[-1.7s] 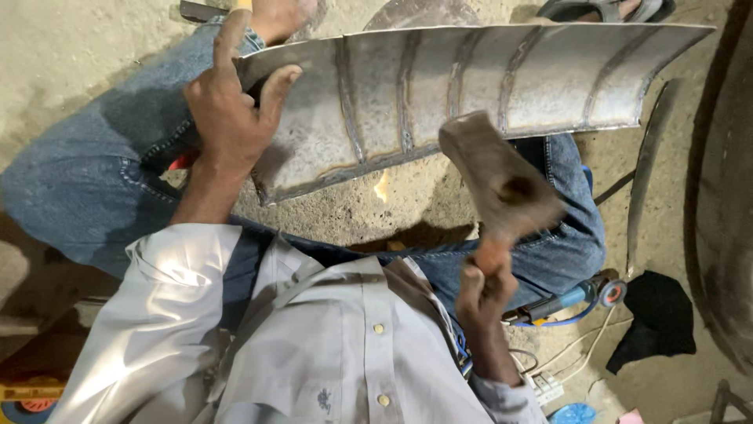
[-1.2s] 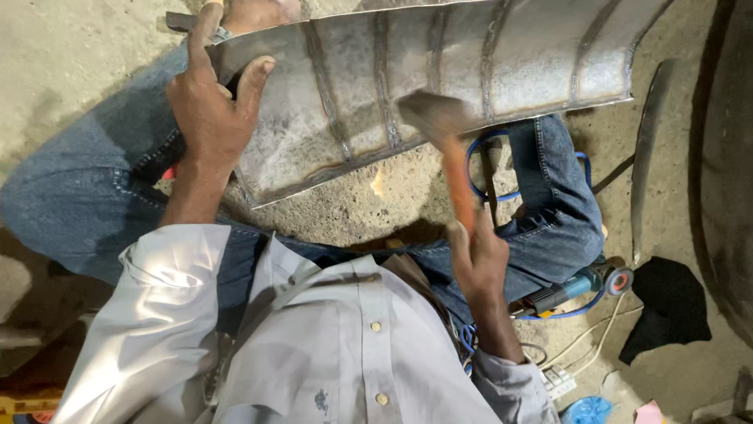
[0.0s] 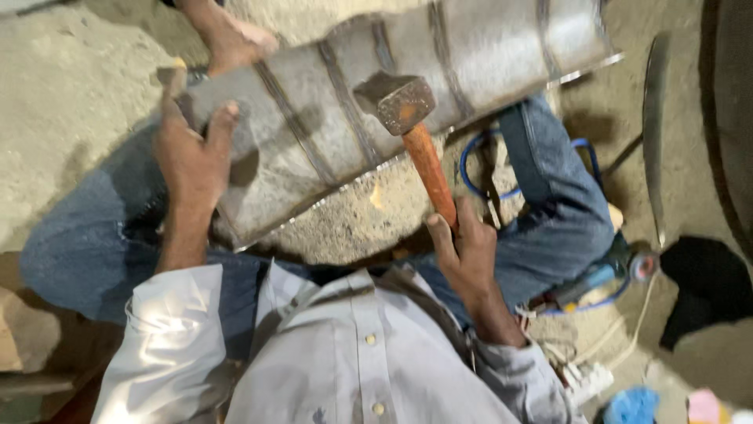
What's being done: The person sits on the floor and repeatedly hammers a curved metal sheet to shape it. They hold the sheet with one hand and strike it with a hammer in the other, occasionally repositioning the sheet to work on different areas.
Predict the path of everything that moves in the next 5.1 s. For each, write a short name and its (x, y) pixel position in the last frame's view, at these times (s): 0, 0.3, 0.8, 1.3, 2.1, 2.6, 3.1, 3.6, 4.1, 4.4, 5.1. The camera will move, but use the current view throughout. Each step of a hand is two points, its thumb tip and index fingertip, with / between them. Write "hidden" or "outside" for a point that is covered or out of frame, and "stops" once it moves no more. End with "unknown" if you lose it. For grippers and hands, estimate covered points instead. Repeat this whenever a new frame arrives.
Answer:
curved metal sheet with welded seams: (382, 94) (381, 93) (370, 93) (402, 96) (386, 18) (328, 103) (341, 97) (344, 92) (409, 70) (421, 78) (391, 84)
hammer with orange wooden handle: (424, 153) (460, 146) (428, 210) (486, 271) stops
left hand: (231, 112)/(176, 72) (208, 118)/(142, 72) (344, 189)/(341, 143) (361, 177)/(340, 167) (315, 191)/(275, 148) (336, 50)/outside (378, 125)/outside (361, 171)/(276, 69) outside (377, 130)/(320, 7) (360, 95)/outside
right hand: (431, 211)/(444, 209) (442, 218)/(445, 218) (447, 260)/(459, 246) (405, 207)/(408, 185) (461, 108)/(410, 86) (433, 156)/(395, 156) (439, 155)/(401, 152) (433, 150)/(403, 150) (459, 165)/(418, 143) (465, 158)/(426, 137) (455, 164)/(418, 141)

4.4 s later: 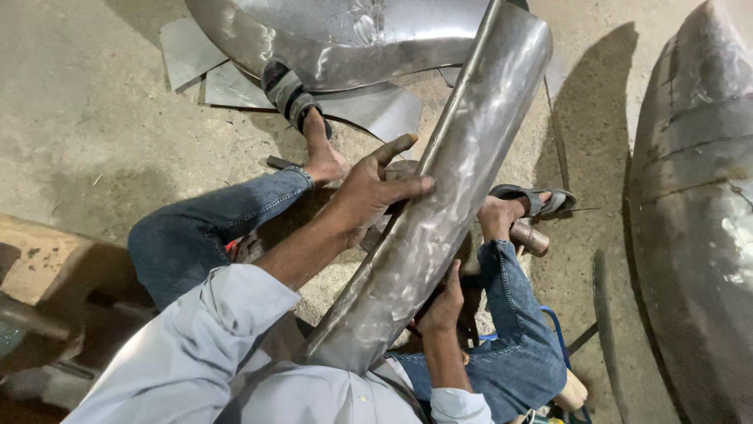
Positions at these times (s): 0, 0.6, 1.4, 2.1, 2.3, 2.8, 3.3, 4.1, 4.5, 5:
curved metal sheet with welded seams: (445, 194) (428, 190) (420, 197) (424, 192) (434, 181) (442, 189) (461, 216) (489, 215) (451, 165) (430, 195)
hammer with orange wooden handle: (463, 354) (463, 354) (463, 354) (463, 354) (463, 354) (463, 354) (463, 354) (463, 354) (463, 354) (392, 305)
left hand: (427, 185)/(409, 140) (424, 169)/(408, 121) (450, 219)/(448, 140) (490, 157)/(487, 57) (478, 214)/(489, 137) (409, 333)/(414, 279) (390, 350)/(410, 289) (393, 315)/(384, 243) (381, 236)/(367, 214) (357, 222)/(361, 216)
right hand: (458, 264)/(433, 248) (452, 263)/(429, 245) (446, 263)/(421, 249) (442, 271)/(418, 258) (443, 274)/(417, 263) (451, 278)/(428, 261) (472, 282)/(452, 263) (503, 259)/(472, 237) (448, 217)/(437, 209) (398, 329)/(410, 311)

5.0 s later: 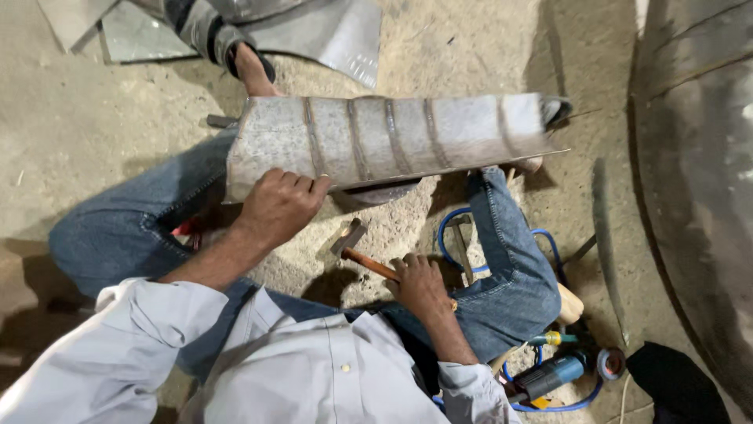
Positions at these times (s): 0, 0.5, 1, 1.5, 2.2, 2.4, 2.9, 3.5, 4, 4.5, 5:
curved metal sheet with welded seams: (394, 138) (394, 142) (393, 146) (419, 124) (427, 115) (432, 115) (435, 116) (430, 121) (425, 124) (402, 117) (405, 123)
hammer with orange wooden handle: (372, 264) (369, 260) (365, 251) (429, 221) (488, 205) (495, 255) (444, 213) (485, 212) (499, 248) (485, 255) (425, 213)
left hand: (316, 183)/(320, 176) (270, 128)/(223, 80) (279, 137)/(271, 158) (317, 122)/(306, 121) (328, 117)/(322, 122) (328, 122)/(318, 116) (328, 117)/(322, 116) (324, 120)/(309, 120) (320, 125)/(306, 132) (281, 125)/(280, 116) (282, 130)/(273, 131)
right hand: (386, 282)/(396, 262) (383, 275)/(389, 267) (381, 281)/(393, 273) (425, 260)/(427, 263) (459, 243)/(442, 254) (441, 242)/(437, 241) (440, 229)/(431, 238) (461, 231)/(451, 239) (457, 260)/(454, 260) (434, 242)/(437, 247) (427, 231)/(433, 243)

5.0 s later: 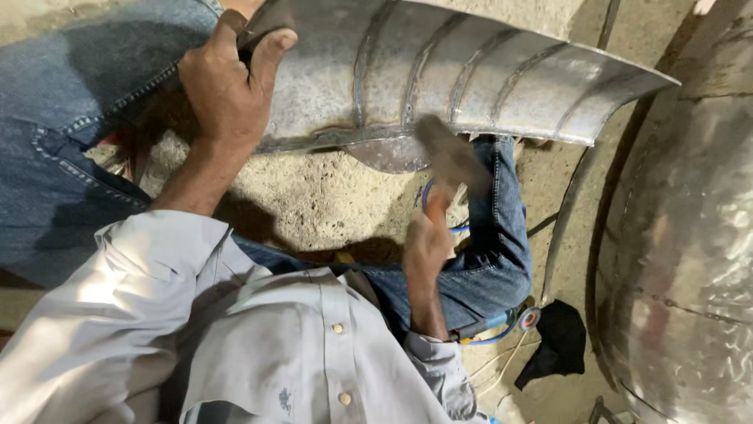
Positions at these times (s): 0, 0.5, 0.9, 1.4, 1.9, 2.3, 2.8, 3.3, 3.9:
curved metal sheet with welded seams: (449, 77) (451, 66) (441, 66) (432, 74) (438, 68) (447, 76) (440, 68) (442, 75) (436, 62)
hammer with orange wooden handle: (440, 194) (470, 186) (473, 177) (510, 218) (481, 227) (466, 219) (456, 160) (506, 188) (474, 138)
left hand: (281, 44)/(258, 30) (271, 39)/(241, 27) (258, 44)/(234, 56) (266, 43)/(243, 25) (277, 38)/(261, 21) (282, 36)/(260, 24) (284, 25)/(257, 13) (277, 26)/(246, 39) (279, 23)/(249, 27)
right hand: (436, 214)/(435, 223) (450, 200)/(434, 213) (461, 206)/(440, 212) (466, 235)/(444, 230) (450, 228)/(433, 228) (438, 212)/(424, 219) (445, 211)/(430, 207) (472, 215)/(448, 211) (451, 181)/(437, 177)

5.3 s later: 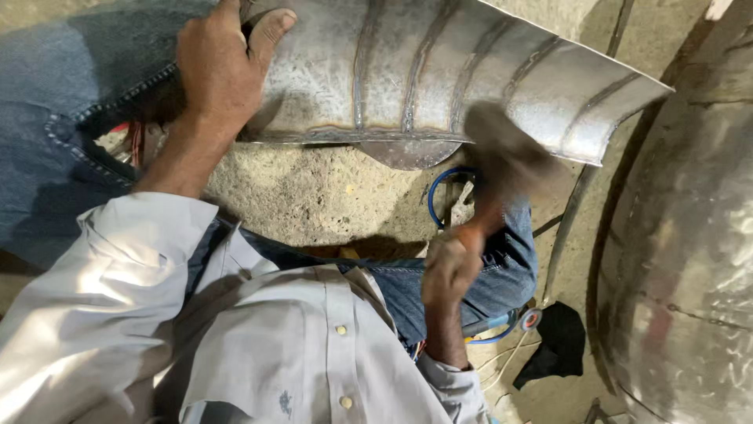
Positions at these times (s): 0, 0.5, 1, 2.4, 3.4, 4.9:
curved metal sheet with welded seams: (447, 73) (447, 69) (438, 77) (427, 75) (463, 79) (475, 78)
hammer with orange wooden handle: (485, 214) (482, 159) (512, 188) (545, 151) (461, 137) (490, 146)
left hand: (284, 23)/(261, 5) (289, 24)/(246, 18) (270, 40)/(241, 57) (272, 41)/(250, 72) (310, 50)/(304, 63) (322, 50)/(307, 51)
right hand: (454, 234)/(446, 233) (462, 219)/(445, 216) (477, 224)/(453, 215) (489, 208)/(468, 204) (460, 197)/(445, 194) (465, 200)/(452, 195)

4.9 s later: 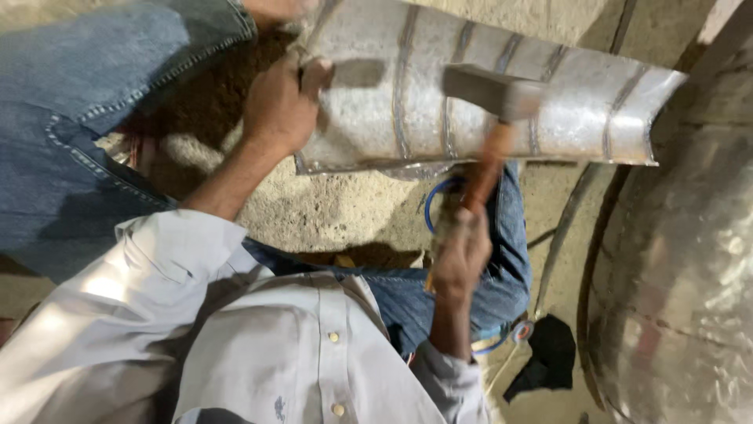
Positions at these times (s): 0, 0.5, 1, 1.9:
hammer with orange wooden handle: (489, 163) (537, 193) (443, 161) (474, 195)
left hand: (326, 61)/(310, 60) (329, 55)/(311, 52) (327, 56)/(317, 60) (340, 61)/(323, 38)
right hand: (463, 215)/(450, 209) (470, 225)/(450, 218) (437, 215)/(438, 206) (445, 242)/(441, 232)

